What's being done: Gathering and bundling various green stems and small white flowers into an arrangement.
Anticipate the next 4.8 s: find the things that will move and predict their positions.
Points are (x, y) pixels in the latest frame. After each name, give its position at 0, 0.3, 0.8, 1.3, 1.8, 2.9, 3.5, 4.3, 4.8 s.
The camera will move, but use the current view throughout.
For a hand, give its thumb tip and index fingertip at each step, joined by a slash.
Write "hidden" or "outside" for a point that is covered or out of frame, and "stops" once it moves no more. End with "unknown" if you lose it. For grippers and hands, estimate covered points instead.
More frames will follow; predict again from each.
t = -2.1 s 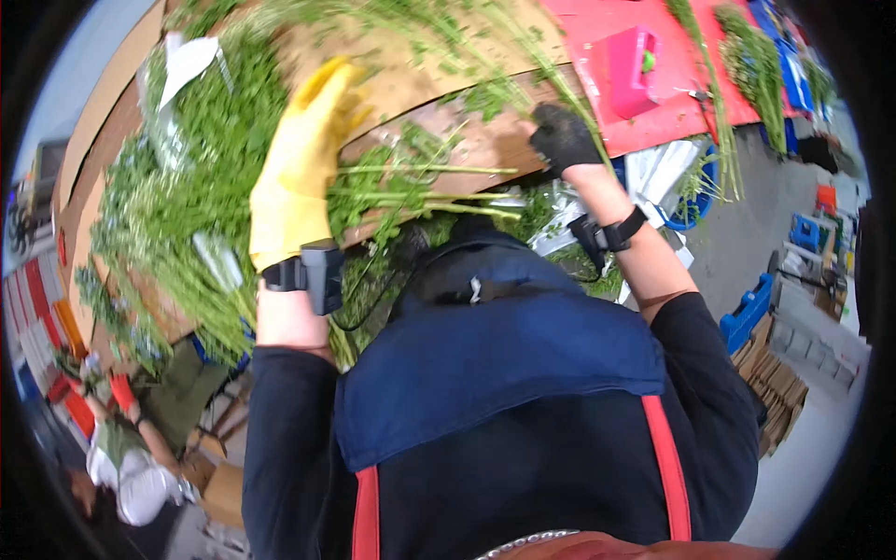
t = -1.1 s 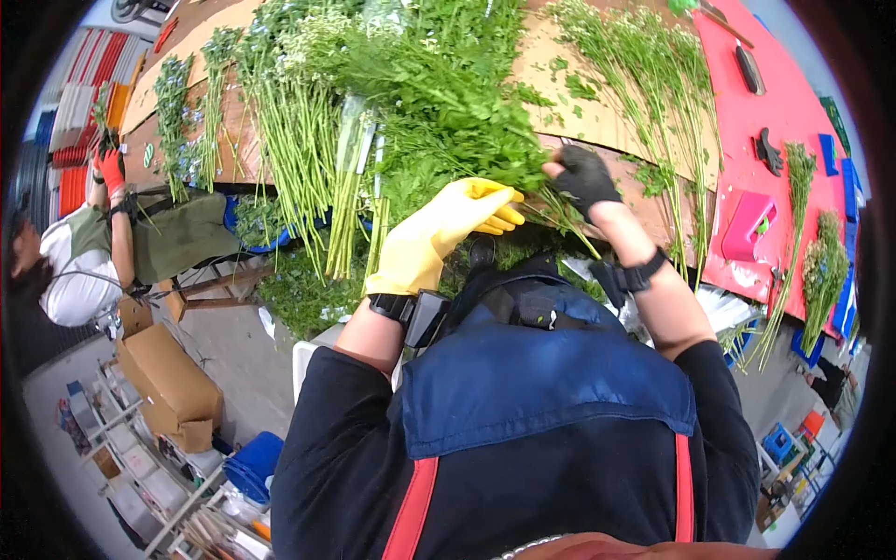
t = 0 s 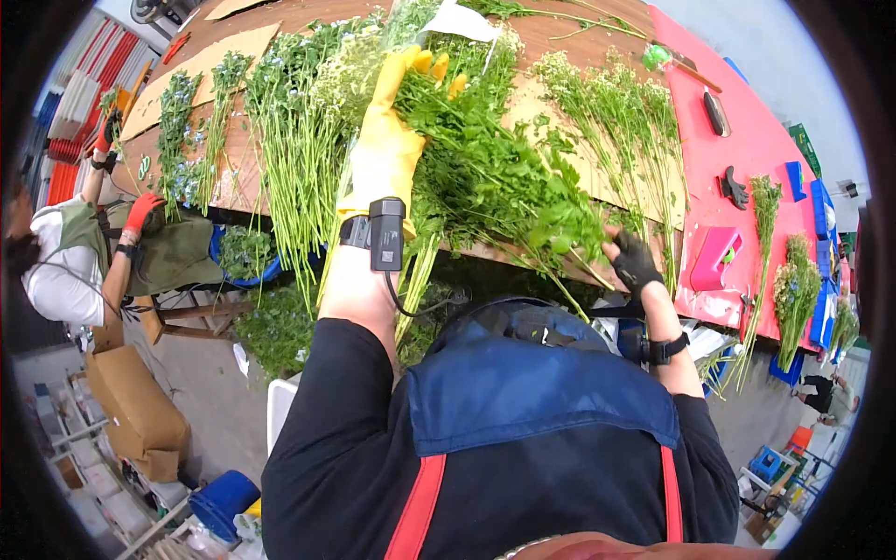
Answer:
bunch of white daisy stems: (469, 140) (469, 140) (444, 151) (440, 167) (432, 172) (429, 189) (406, 181) (427, 182) (447, 170)
left hand: (411, 76)/(418, 53) (437, 65)/(459, 63) (422, 95)/(422, 75) (372, 82)/(414, 75) (370, 83)/(401, 75) (380, 107)/(406, 103) (307, 82)/(338, 75) (368, 114)/(384, 95) (398, 135)/(408, 104)
right hand: (602, 240)/(603, 225) (516, 155)/(522, 146) (500, 191)/(498, 172) (502, 183)/(506, 156) (528, 227)/(519, 196) (530, 228)/(531, 184) (576, 345)/(583, 332) (518, 255)/(531, 235) (532, 288)/(528, 283)

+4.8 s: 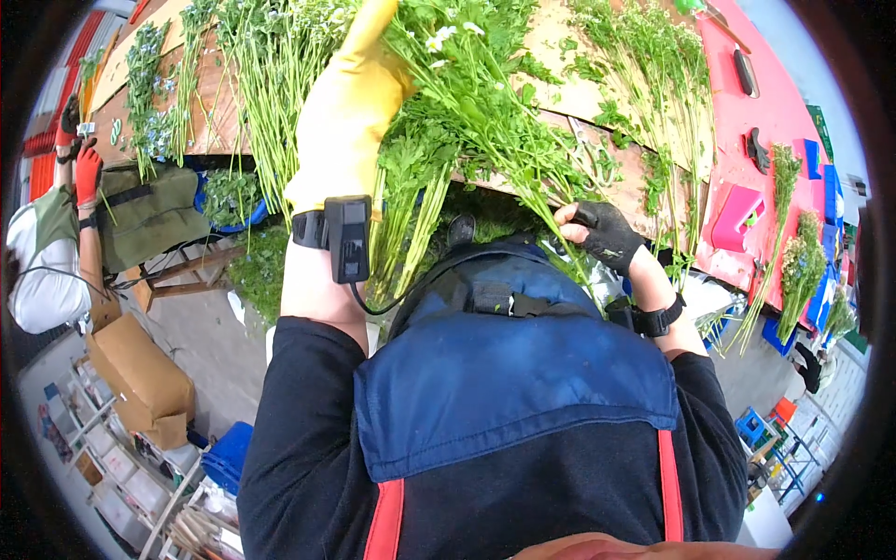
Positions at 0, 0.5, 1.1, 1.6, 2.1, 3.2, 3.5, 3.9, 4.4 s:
bunch of white daisy stems: (462, 91) (465, 88) (464, 94) (472, 93) (504, 110) (554, 99) (567, 158) (609, 148) (603, 134)
left hand: (413, 43)/(425, 7) (429, 62)/(447, 24) (407, 78)/(427, 27) (417, 92)/(446, 32) (478, 71)/(494, 43) (552, 90)/(559, 51) (571, 192)/(564, 142) (566, 235)/(554, 142) (572, 193)/(571, 185)
right hand: (561, 232)/(555, 224) (483, 110)/(488, 100) (535, 215)/(537, 191) (566, 247)/(564, 240) (576, 167)/(573, 145) (561, 212)/(564, 177) (549, 214)/(543, 186) (573, 206)/(566, 180) (594, 179)/(589, 175)

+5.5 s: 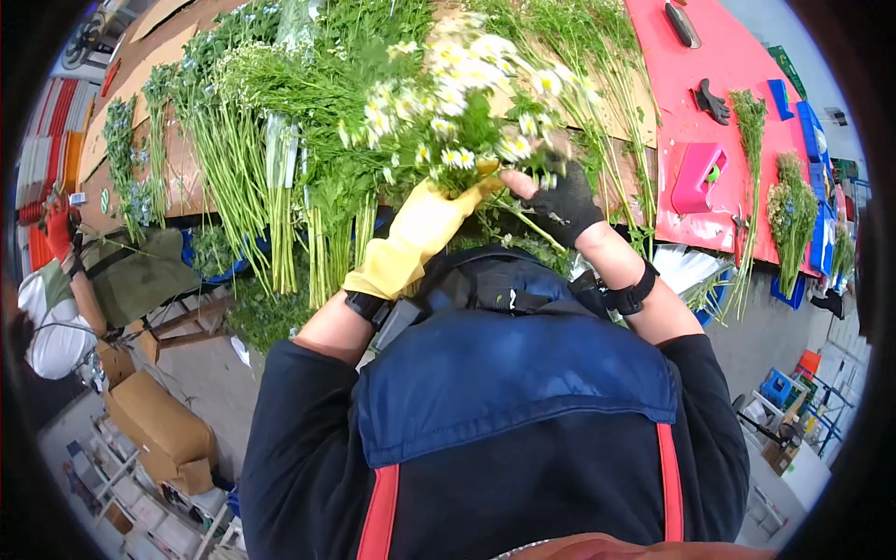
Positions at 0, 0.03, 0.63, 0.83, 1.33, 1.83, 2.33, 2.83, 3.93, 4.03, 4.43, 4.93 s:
bunch of white daisy stems: (469, 119) (468, 114) (450, 95) (457, 87) (442, 85) (461, 97) (451, 120) (468, 164) (431, 62) (439, 60) (475, 82) (506, 83)
left hand: (484, 187)/(492, 175) (483, 182)/(492, 171) (482, 170)/(485, 163) (476, 164)/(485, 157) (477, 177)/(477, 162) (462, 182)/(463, 168) (472, 191)/(468, 179) (454, 208)/(456, 185) (459, 47)/(471, 46) (475, 60)/(489, 61) (506, 79)/(515, 74) (498, 22)/(516, 33)
right hand: (502, 185)/(506, 163) (505, 177)/(511, 157) (465, 146)/(474, 128) (474, 133)/(481, 125) (461, 146)/(463, 129) (482, 217)/(485, 208) (470, 169)/(473, 140) (486, 222)/(492, 214) (550, 212)/(546, 205) (556, 220)/(554, 211) (580, 236)/(584, 221) (602, 276)/(606, 263)

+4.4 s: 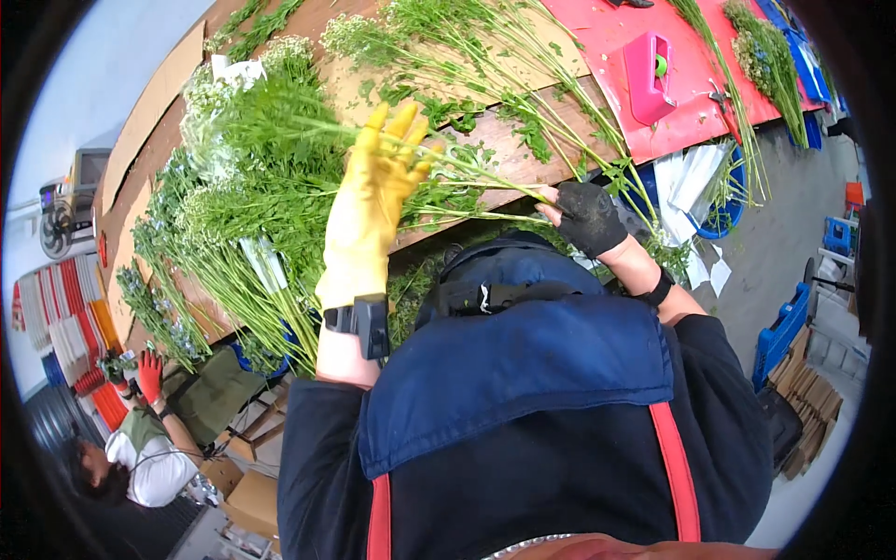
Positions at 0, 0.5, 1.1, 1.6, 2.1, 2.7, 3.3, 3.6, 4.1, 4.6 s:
bunch of white daisy stems: (357, 140) (383, 123) (398, 105) (375, 109) (375, 122) (391, 108) (397, 103) (388, 108) (390, 101) (391, 75)
leafy stem with small white flowers: (483, 77) (483, 77) (483, 77) (483, 77) (483, 77) (483, 77) (475, 77) (475, 62) (410, 109) (401, 88)
left hand: (367, 131)/(385, 109) (340, 75)/(370, 67) (366, 58)/(396, 55) (360, 79)/(388, 75) (358, 74)/(383, 72) (370, 82)/(416, 82) (380, 84)/(403, 78) (376, 98)/(398, 92) (367, 115)/(389, 106) (370, 65)/(390, 66)
right hand: (543, 212)/(539, 196) (588, 237)/(587, 221) (587, 207)/(595, 179) (517, 196)/(510, 172) (571, 217)/(568, 205) (554, 123)/(554, 120) (549, 146)/(560, 145) (552, 125)/(553, 121) (531, 169)/(522, 171) (536, 171)/(531, 166)

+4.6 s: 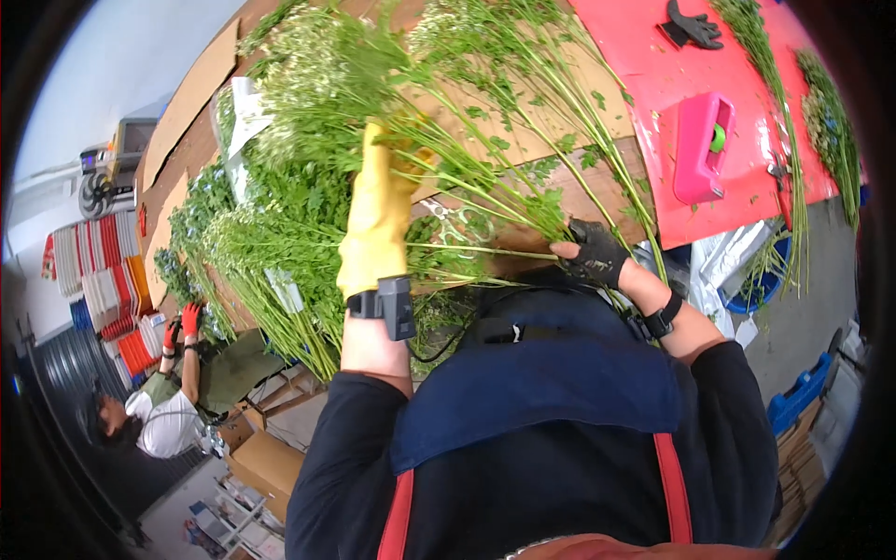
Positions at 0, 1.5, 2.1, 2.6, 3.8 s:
bunch of white daisy stems: (399, 133) (458, 151) (453, 146) (450, 137) (449, 137)
leafy stem with small white flowers: (420, 133) (462, 148) (456, 145) (453, 134) (453, 134)
long stem with small white flowers: (553, 84) (553, 84) (553, 84) (553, 65) (530, 102)
left hand: (369, 132)/(400, 120) (472, 128)/(488, 123) (474, 133)/(493, 129) (479, 131)/(499, 129) (485, 133)/(506, 127)
right hand: (548, 248)/(547, 236) (540, 206)/(538, 199) (584, 211)/(585, 212) (576, 110)/(584, 106) (577, 185)/(568, 171)

